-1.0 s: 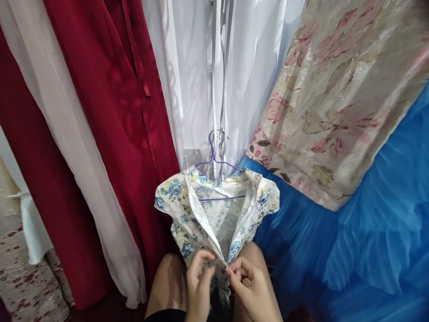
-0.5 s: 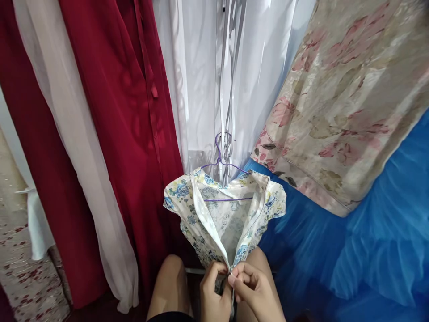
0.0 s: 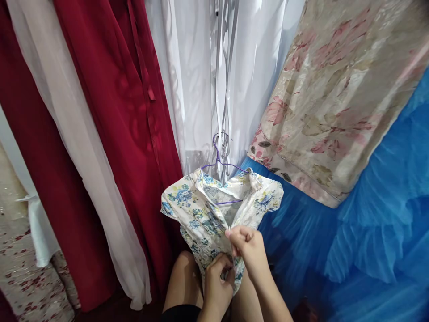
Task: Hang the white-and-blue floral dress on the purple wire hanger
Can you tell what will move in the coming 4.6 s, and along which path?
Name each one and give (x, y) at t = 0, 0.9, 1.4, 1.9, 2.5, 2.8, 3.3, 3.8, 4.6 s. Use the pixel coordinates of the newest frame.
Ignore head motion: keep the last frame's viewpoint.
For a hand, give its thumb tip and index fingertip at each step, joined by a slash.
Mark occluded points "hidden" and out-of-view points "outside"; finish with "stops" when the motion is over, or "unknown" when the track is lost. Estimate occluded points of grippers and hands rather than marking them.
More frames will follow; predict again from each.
white-and-blue floral dress: (216, 233) (223, 225) (223, 215) (238, 236) (252, 253) (256, 274) (267, 256) (225, 236) (221, 228)
left hand: (233, 268)/(235, 274) (228, 190)/(232, 188) (161, 178)/(161, 181) (192, 224)/(192, 224) (247, 242)/(252, 245) (241, 250)/(246, 242) (226, 267)/(219, 269) (189, 216)/(181, 224) (178, 170)/(176, 173)
right hand: (226, 229)/(232, 245) (231, 191)/(235, 201) (224, 212)/(230, 223) (263, 235)/(260, 240) unknown

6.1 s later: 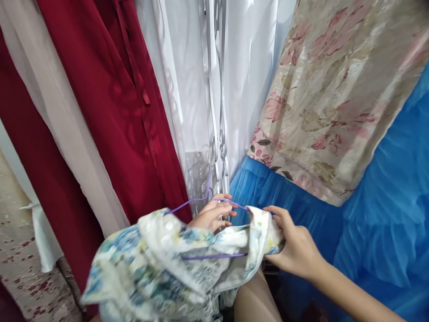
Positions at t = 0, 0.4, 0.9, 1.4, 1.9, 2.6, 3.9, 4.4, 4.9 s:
white-and-blue floral dress: (184, 273) (216, 225) (219, 241) (217, 240) (226, 228) (223, 233) (222, 222) (223, 227) (227, 224)
purple wire hanger: (208, 210) (236, 158) (226, 173) stops
left hand: (232, 205)/(230, 200) (163, 189)/(183, 186) (200, 225)/(191, 212) (188, 241)/(172, 229) (229, 274)/(233, 263) (229, 276)/(231, 280) (230, 297)/(239, 267) (233, 300)/(241, 277) (238, 255)/(238, 253)
right hand: (260, 246)/(263, 212) (273, 197)/(281, 177) (253, 231)/(245, 208) (235, 265)/(237, 268) (237, 274)/(235, 270) (239, 257)/(243, 263) (240, 171)/(240, 175) (243, 178)/(240, 179) (245, 186)/(251, 181)

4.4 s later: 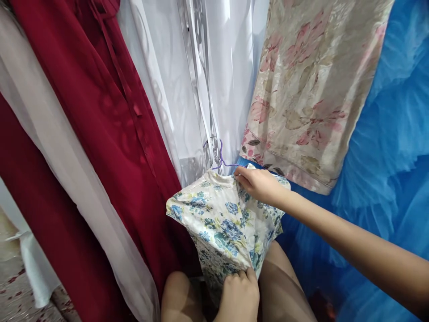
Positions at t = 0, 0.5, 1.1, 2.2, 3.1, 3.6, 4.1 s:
white-and-blue floral dress: (227, 228) (231, 224) (231, 228) (249, 239) (273, 274) (276, 295) (236, 279)
left hand: (244, 300)/(250, 275) (245, 254)/(243, 252) (229, 190)/(232, 195) (198, 231)/(200, 231) (247, 264)/(256, 277) (238, 318)/(234, 311) (170, 231)/(177, 227)
right hand: (240, 178)/(237, 180) (243, 186)/(248, 180) (233, 192)/(234, 199) (276, 237)/(274, 247) unknown

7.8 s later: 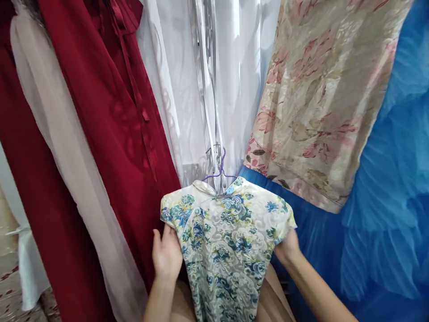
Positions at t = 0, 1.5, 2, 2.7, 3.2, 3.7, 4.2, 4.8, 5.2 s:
white-and-blue floral dress: (227, 246) hidden hidden (217, 264) (219, 262) (217, 259) (217, 254) (216, 250) (219, 253)
purple wire hanger: (222, 177) hidden hidden (234, 287) stops

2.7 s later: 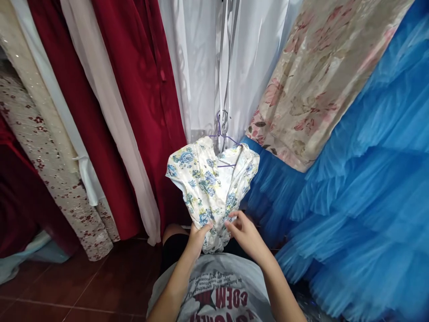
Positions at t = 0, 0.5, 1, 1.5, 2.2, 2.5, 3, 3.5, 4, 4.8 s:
white-and-blue floral dress: (213, 192) (214, 192) (214, 188) (214, 186) (213, 185) (216, 185) (220, 190) (219, 189) (218, 184) (225, 221)
left hand: (213, 223)/(207, 211) (206, 217)/(202, 209) (224, 218)/(227, 219) (225, 222)/(226, 224) (222, 221)/(222, 224) (226, 225)/(227, 229) (218, 183)/(220, 172) (220, 137)/(222, 139) (174, 160)/(176, 163) (238, 178)/(244, 185)
right hand: (226, 220)/(227, 218) (231, 209)/(234, 224) (224, 210)/(232, 217) (226, 215)/(225, 206) (224, 203)/(226, 203) (232, 152)/(232, 152) (233, 147)/(233, 148) (229, 168)/(227, 167) (220, 194)/(215, 193) (230, 200)/(224, 202)

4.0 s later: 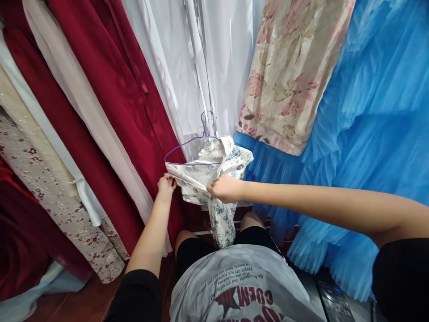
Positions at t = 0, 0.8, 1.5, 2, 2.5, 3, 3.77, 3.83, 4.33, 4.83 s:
white-and-blue floral dress: (216, 183) (224, 219) (257, 228) (233, 189) (220, 192) (217, 185) (220, 195) (218, 201) (186, 217) (223, 189)
purple wire hanger: (202, 148) (202, 148) (202, 148) (202, 148) (202, 148) (202, 148) (187, 149) (187, 154) (190, 168) (225, 128)
left hand: (169, 168)/(173, 170) (231, 173)/(239, 178) (232, 220)/(233, 221) (211, 180)/(205, 188) (184, 180)/(180, 187) (171, 146)/(175, 144) (182, 140)/(182, 140) (182, 139)/(184, 141) (210, 133)/(218, 139) unknown
right hand: (218, 192)/(214, 192) (226, 196)/(221, 199) (284, 218)/(263, 214) (250, 141)/(252, 139) (225, 145)/(226, 145) (234, 143)/(232, 143) (222, 161)/(216, 160) (216, 176)/(206, 172) (234, 170)/(238, 171) (283, 132)/(282, 141)

